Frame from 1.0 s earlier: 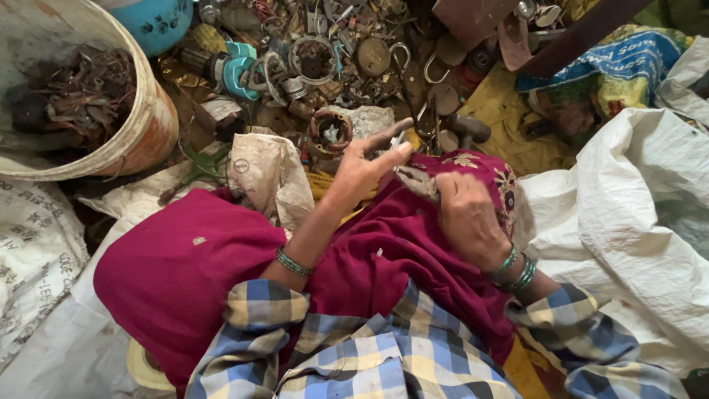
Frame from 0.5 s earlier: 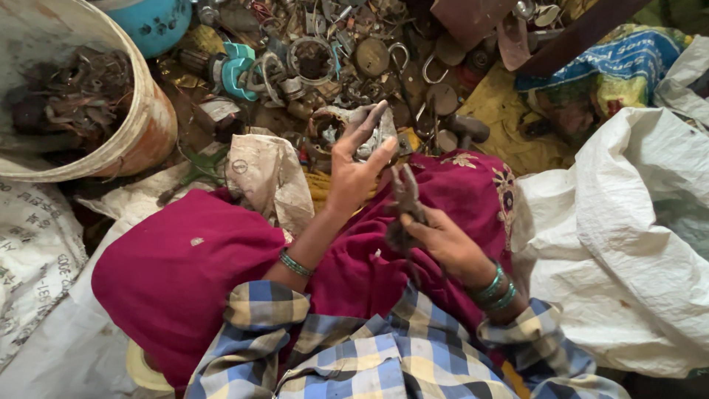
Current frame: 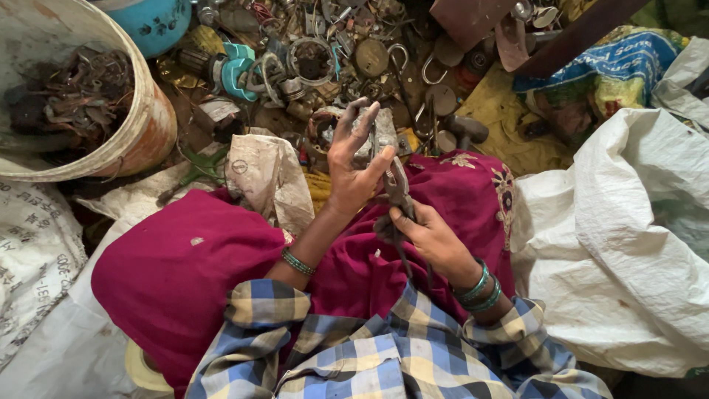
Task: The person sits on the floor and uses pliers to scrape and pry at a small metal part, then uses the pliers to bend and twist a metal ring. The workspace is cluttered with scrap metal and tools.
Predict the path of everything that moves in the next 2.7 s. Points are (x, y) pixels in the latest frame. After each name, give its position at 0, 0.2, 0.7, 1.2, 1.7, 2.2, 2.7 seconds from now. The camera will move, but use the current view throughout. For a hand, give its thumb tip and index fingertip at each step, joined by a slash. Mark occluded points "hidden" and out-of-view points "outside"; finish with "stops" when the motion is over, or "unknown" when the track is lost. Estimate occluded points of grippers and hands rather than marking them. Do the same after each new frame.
rusty metal pliers: (401, 202) (400, 199) (399, 192) (406, 181) (434, 168) (424, 199) (397, 200)
grey metal ring: (376, 144) (374, 146) (372, 143) (382, 173) (412, 159) (409, 168) (385, 150)
left hand: (389, 149)/(374, 106) (391, 154)/(375, 108) (388, 149)/(370, 110) (375, 135)/(391, 141) (422, 206)/(397, 107) (428, 205)/(419, 133) (399, 156)/(387, 136)
right hand: (395, 210)/(380, 209) (392, 209)/(378, 205) (388, 203)/(385, 205) (408, 187)/(411, 178) (421, 174)/(417, 169) (410, 203)/(405, 199) (401, 217)/(401, 212)

